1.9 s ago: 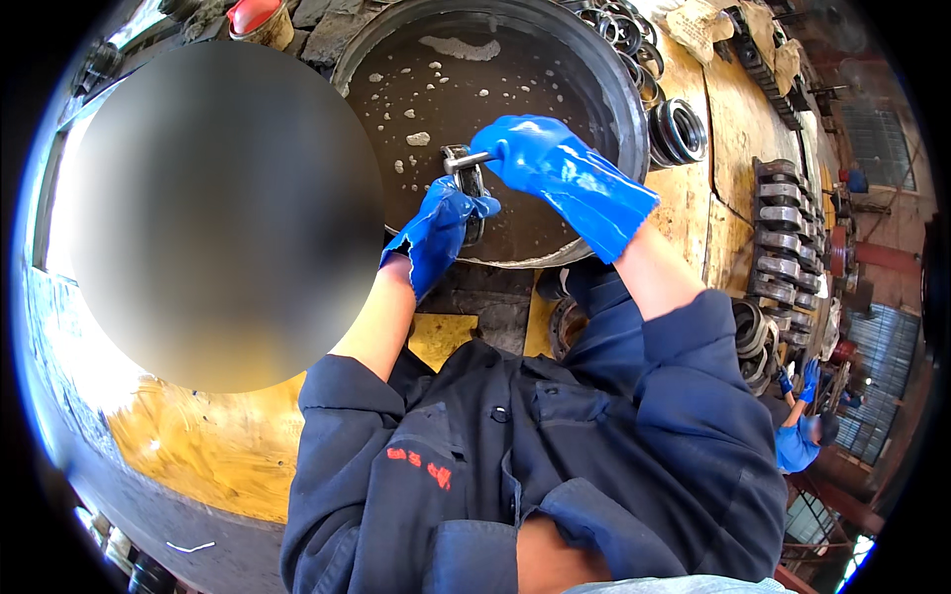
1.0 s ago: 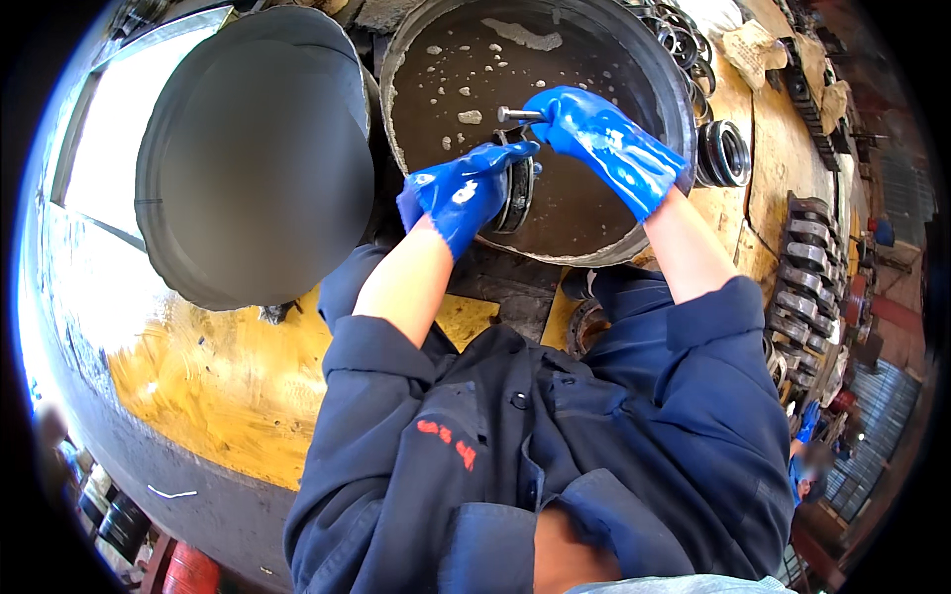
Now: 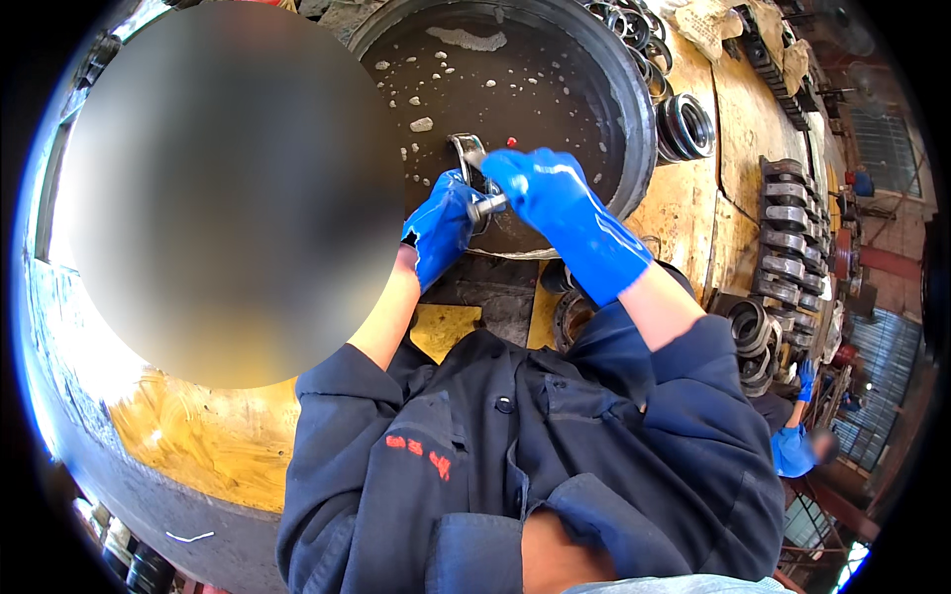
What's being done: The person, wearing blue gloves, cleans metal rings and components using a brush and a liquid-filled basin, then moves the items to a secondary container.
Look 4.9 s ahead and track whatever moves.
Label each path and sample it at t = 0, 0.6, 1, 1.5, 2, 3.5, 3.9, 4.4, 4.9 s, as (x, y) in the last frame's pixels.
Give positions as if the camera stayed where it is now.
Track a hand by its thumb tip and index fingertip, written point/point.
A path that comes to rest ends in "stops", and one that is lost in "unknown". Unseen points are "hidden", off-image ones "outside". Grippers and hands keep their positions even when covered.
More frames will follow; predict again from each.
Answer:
flat metal scraper blade: (477, 159) (476, 125) (479, 158) (469, 157) (467, 158) (490, 177) (475, 159) (477, 174) (489, 174)
steel bolt: (487, 206) (469, 112) (500, 194) (487, 203) (484, 181) (521, 238) (493, 212) (488, 225) (468, 143)
left hand: (483, 185)/(492, 174) (469, 174)/(481, 167) (492, 167)/(500, 160) (480, 201)/(491, 195) (483, 189)/(492, 183) (495, 188)/(500, 174) (490, 185)/(493, 173) (488, 185)/(490, 171) (489, 196)/(493, 179)
right hand: (512, 179)/(489, 170) (490, 129)/(486, 130) (512, 172)/(497, 165) (513, 180)/(490, 174) (510, 166)/(484, 163) (535, 204)/(508, 189) (515, 184)/(495, 173) (515, 189)/(484, 175) (489, 142)/(472, 139)

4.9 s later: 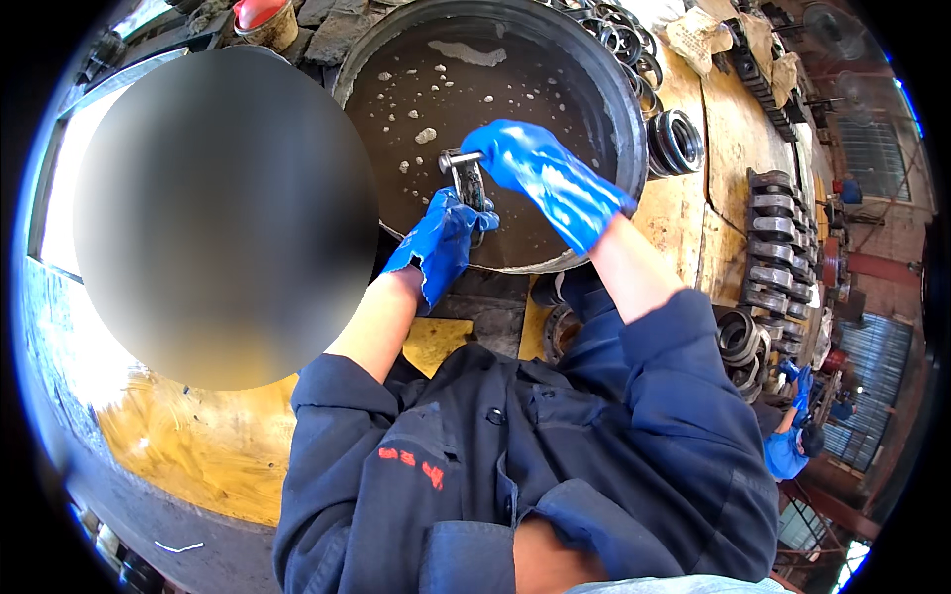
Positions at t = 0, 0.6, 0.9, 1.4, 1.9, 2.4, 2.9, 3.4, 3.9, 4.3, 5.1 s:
flat metal scraper blade: (483, 189) (498, 189) (506, 189) (504, 196) (488, 207) (505, 180) (500, 191) (488, 220) (493, 211) (499, 189) (467, 193)
steel bolt: (462, 159) (479, 158) (567, 161) (563, 165) (538, 171) (561, 141) (552, 150) (529, 181) (535, 172) (551, 148) (471, 249)
left hand: (482, 212)/(486, 194) (468, 180)/(458, 171) (463, 168)/(465, 168) (466, 164)/(458, 172) (473, 166)/(464, 179) (470, 170)/(459, 177) (465, 159)/(469, 169) (464, 153)/(472, 157) (451, 146)/(461, 152) (447, 148)/(459, 154) (441, 191)/(444, 166)
right hand: (483, 158)/(466, 155) (501, 166)/(491, 157) (527, 189)/(522, 183) (533, 194)/(527, 193) (513, 190)/(508, 193) (523, 177)/(518, 175) (528, 184)/(521, 186) (508, 208)/(503, 202) (517, 201)/(513, 194) (526, 180)/(518, 173) (502, 224)/(475, 210)

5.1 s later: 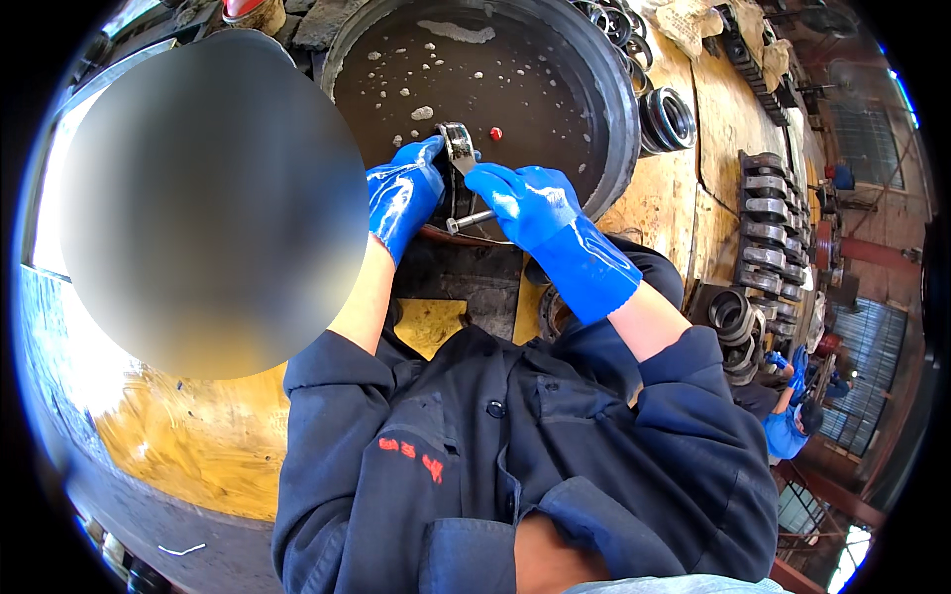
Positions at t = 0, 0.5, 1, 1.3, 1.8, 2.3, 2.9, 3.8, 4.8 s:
flat metal scraper blade: (465, 163) (467, 140) (484, 114) (522, 120) (472, 158) (508, 122) (548, 86) (492, 302) (487, 251)
steel bolt: (470, 220) (473, 174) (501, 100) (548, 139) (485, 208) (469, 125) (605, 83) (534, 275) (488, 265)
left hand: (437, 166)/(441, 142) (444, 184)/(448, 141) (450, 121)/(460, 126) (480, 152)/(480, 150) (474, 189)/(491, 175) (487, 188)/(494, 170) (476, 176)/(473, 159) (474, 163)/(479, 164) (457, 133)/(464, 147)
right hand: (501, 195)/(473, 181) (494, 158)/(471, 149) (504, 125)/(489, 117) (549, 158)/(529, 132) (506, 181)/(483, 168) (493, 125)/(477, 116) (567, 115)/(555, 116) (516, 292)/(507, 295) (515, 162)/(533, 142)

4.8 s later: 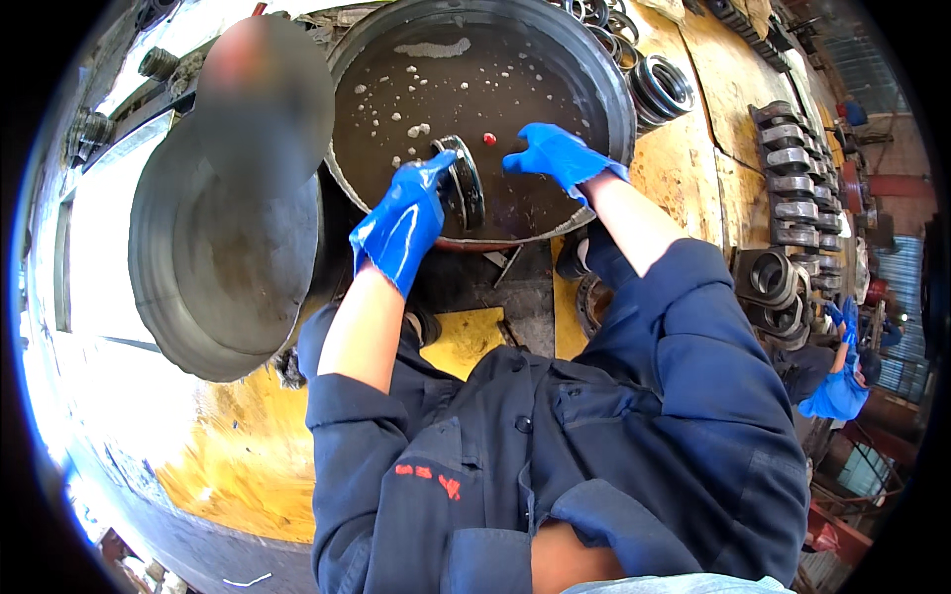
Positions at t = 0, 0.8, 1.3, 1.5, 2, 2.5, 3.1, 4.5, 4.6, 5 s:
grooved metal ring: (462, 181) (451, 189) hidden hidden hidden hidden hidden (422, 186) (409, 199) (427, 183)
brush with red-tipped handle: (489, 140) (523, 147) (495, 150) (489, 131) (539, 149) (484, 137) (515, 126) (522, 119) (493, 129) (511, 131)
right hand: (506, 165)/(521, 141) (510, 147)/(507, 146) (469, 165)/(466, 168) (468, 136)/(466, 140) (523, 148)/(528, 153) (474, 151)/(471, 156) (497, 129)/(495, 144) (517, 116)/(514, 138) (490, 120)/(481, 147) (512, 128)/(512, 151)

